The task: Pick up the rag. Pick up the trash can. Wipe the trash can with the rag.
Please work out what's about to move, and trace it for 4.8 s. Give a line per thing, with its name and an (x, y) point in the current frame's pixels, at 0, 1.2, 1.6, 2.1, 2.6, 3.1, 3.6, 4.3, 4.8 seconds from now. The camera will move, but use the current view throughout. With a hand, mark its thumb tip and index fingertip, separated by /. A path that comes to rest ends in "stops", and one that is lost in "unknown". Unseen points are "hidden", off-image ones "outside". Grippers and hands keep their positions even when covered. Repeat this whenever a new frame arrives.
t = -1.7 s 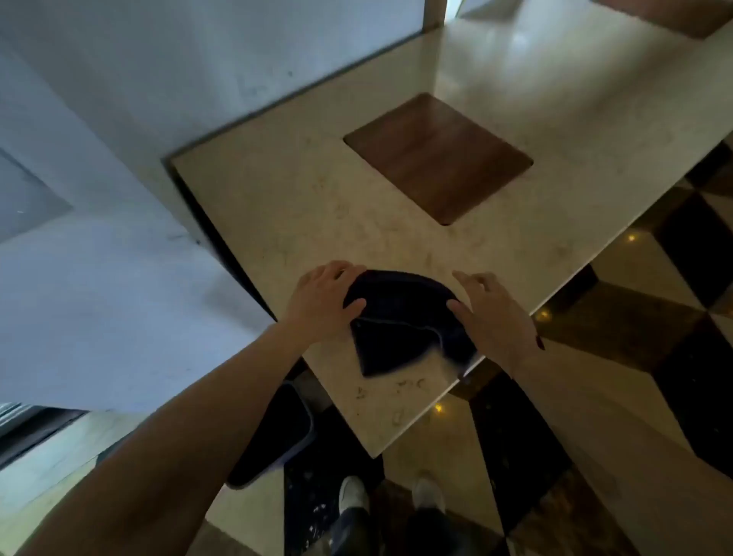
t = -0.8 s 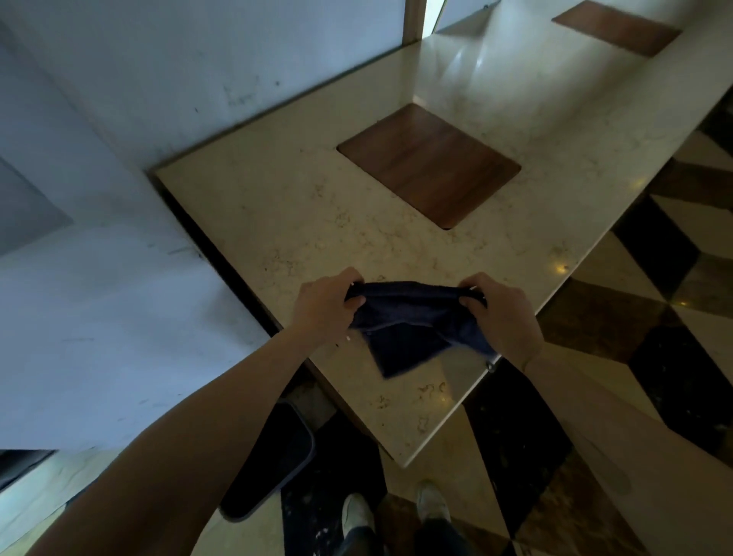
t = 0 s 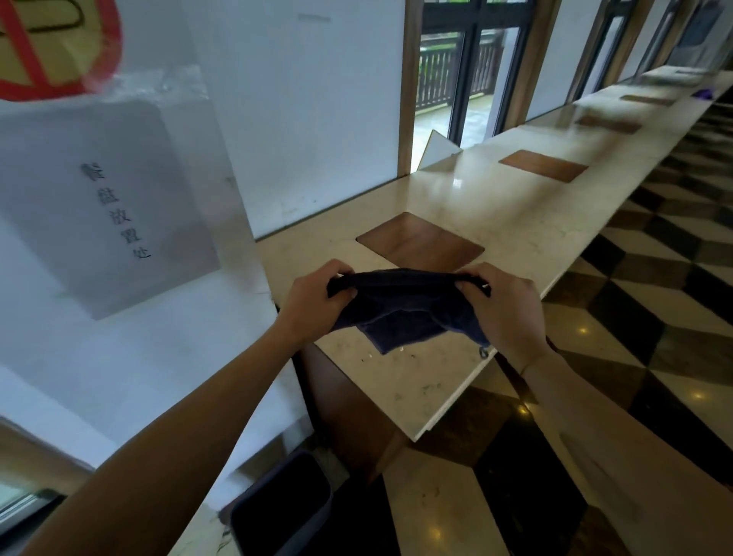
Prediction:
dark blue rag: (408, 305) (304, 525) (322, 552) outside outside outside outside outside outside
gray plastic trash can: (282, 507) (282, 507) (282, 507) (282, 507) (282, 507) (288, 514) outside outside outside
left hand: (350, 292)/(352, 282) (273, 520)/(275, 511) (305, 540)/(307, 533) (316, 554)/(318, 550) outside/(324, 549) (289, 547)/(283, 528) outside outside outside
right hand: (462, 281)/(455, 277) (339, 506)/(338, 496) (352, 532)/(350, 528) (351, 547)/(337, 535) outside/(330, 545) outside/(350, 551) outside outside outside

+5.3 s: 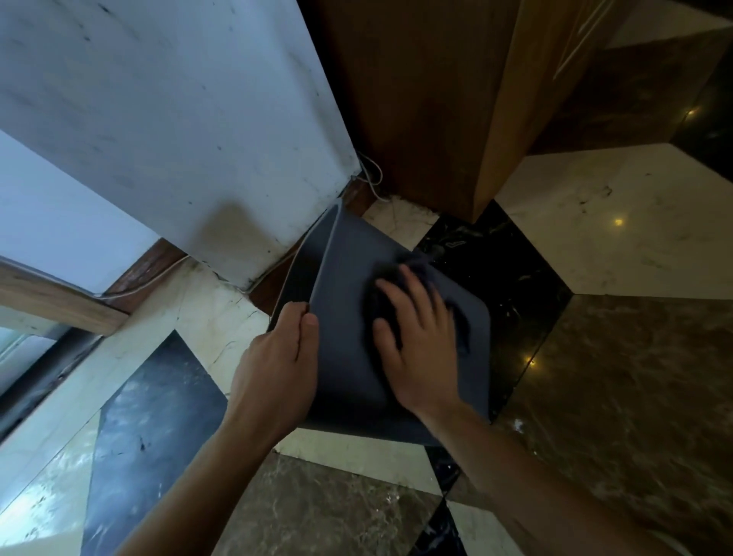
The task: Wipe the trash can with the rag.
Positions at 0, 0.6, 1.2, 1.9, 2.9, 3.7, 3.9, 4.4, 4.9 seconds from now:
dark blue rag: (410, 307) (471, 365) (480, 360) (501, 331) (389, 238) (422, 273) (373, 255) (497, 308) (503, 324)
gray plastic trash can: (366, 332) (385, 325) (403, 329) (386, 288) (433, 272) (394, 274) (409, 280) (371, 296) (374, 287)
left hand: (309, 310)/(320, 324) (369, 224)/(370, 217) (389, 181)/(368, 201) (300, 245)/(303, 241) (355, 209)/(352, 158) (328, 219)/(316, 177) (324, 220)/(310, 179) (285, 227)/(282, 196) (316, 167)/(307, 198)
right hand: (382, 317)/(383, 282) (456, 377)/(475, 351) (469, 365)/(488, 344) (488, 336)/(508, 314) (346, 284)/(355, 243) (380, 308)/(386, 284) (346, 300)/(349, 269) (490, 309)/(496, 298) (494, 327)/(502, 312)

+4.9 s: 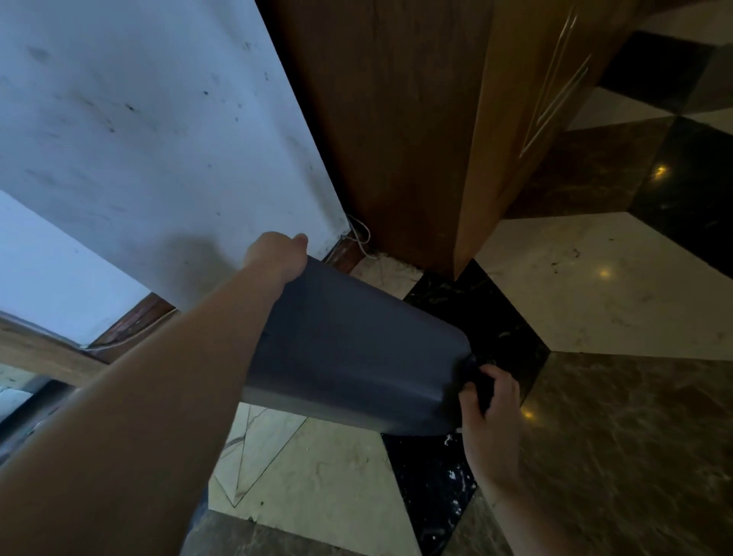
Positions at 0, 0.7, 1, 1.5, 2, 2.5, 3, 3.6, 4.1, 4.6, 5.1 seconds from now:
dark blue rag: (478, 383) (480, 397) (473, 405) (462, 364) (368, 339) (477, 370) (368, 355) (453, 342) (381, 335) (482, 419) (474, 421)
gray plastic trash can: (349, 350) (355, 357) (354, 368) (372, 362) (384, 364) (382, 356) (386, 369) (363, 369) (373, 383) (361, 386) (368, 364)
left hand: (302, 235)/(292, 263) (288, 340)/(286, 344) (311, 301)/(309, 307) (324, 314)/(331, 300) (329, 315)/(346, 304) (345, 311)/(355, 292) (334, 318)/(356, 307) (315, 318)/(333, 304) (322, 331)/(340, 318) (310, 299)/(327, 323) (364, 231)/(355, 244)
right hand: (470, 386)/(477, 370) (469, 393)/(474, 382) (464, 405)/(469, 390) (452, 363)/(454, 351) (344, 397)/(343, 378) (460, 377)/(459, 371) (343, 411)/(340, 399) (432, 342)/(432, 337) (355, 376)/(350, 366) (475, 415)/(475, 408) (468, 407)/(465, 397)

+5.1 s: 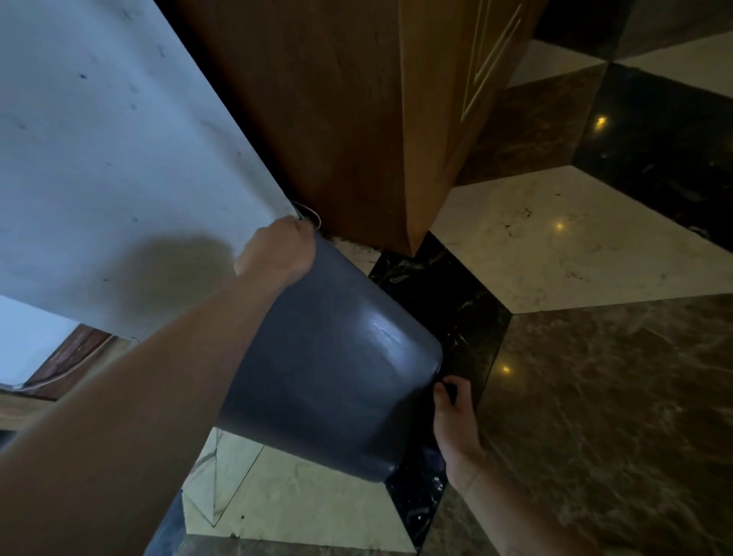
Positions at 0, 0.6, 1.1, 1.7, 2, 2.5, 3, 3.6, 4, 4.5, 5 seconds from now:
dark blue rag: (443, 399) (440, 420) (456, 430) (444, 307) (364, 279) (462, 334) (377, 300) (455, 306) (458, 403) (457, 462) (428, 315)
gray plastic trash can: (326, 361) (359, 308) (353, 326) (346, 323) (364, 331) (348, 320) (341, 323) (339, 330) (318, 380) (309, 384) (312, 404)
left hand: (300, 218)/(296, 234) (291, 252)/(268, 292) (270, 240)/(290, 251) (305, 255)/(328, 263) (307, 257)/(336, 264) (270, 256)/(307, 270) (272, 258)/(304, 266) (254, 280)/(282, 292) (210, 284)/(231, 362) (252, 307)/(243, 317) (214, 382)/(219, 386)
right hand: (436, 386)/(432, 377) (460, 386)/(453, 376) (484, 394)/(484, 384) (417, 318)/(416, 303) (329, 335)/(326, 302) (451, 341)/(451, 330) (357, 345)/(356, 324) (454, 309)/(449, 299) (451, 353)/(437, 352) (427, 394)/(422, 410) (354, 239)/(376, 258)

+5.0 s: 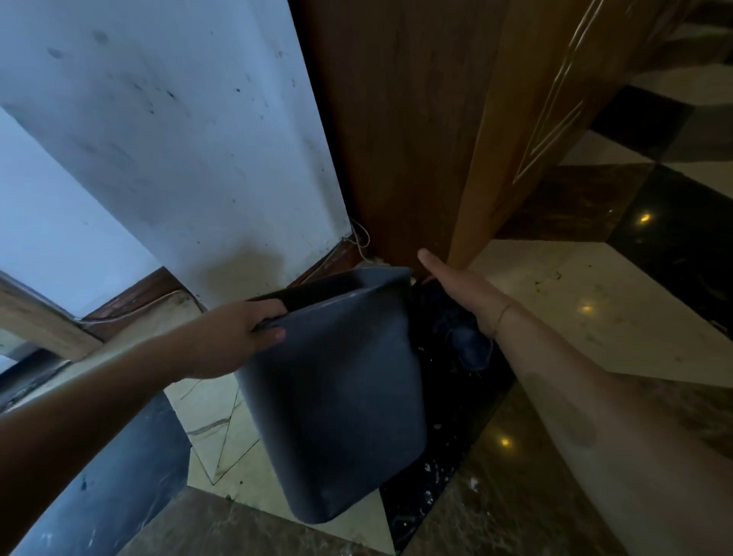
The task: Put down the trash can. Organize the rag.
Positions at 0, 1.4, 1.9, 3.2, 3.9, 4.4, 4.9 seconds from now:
dark blue rag: (458, 330) (508, 300) hidden hidden hidden outside outside
gray plastic trash can: (334, 390) (336, 308) (352, 290) stops
left hand: (287, 329)/(290, 334) (292, 355)/(290, 323) unknown
right hand: (414, 252)/(422, 276) (485, 234)/(474, 266) unknown

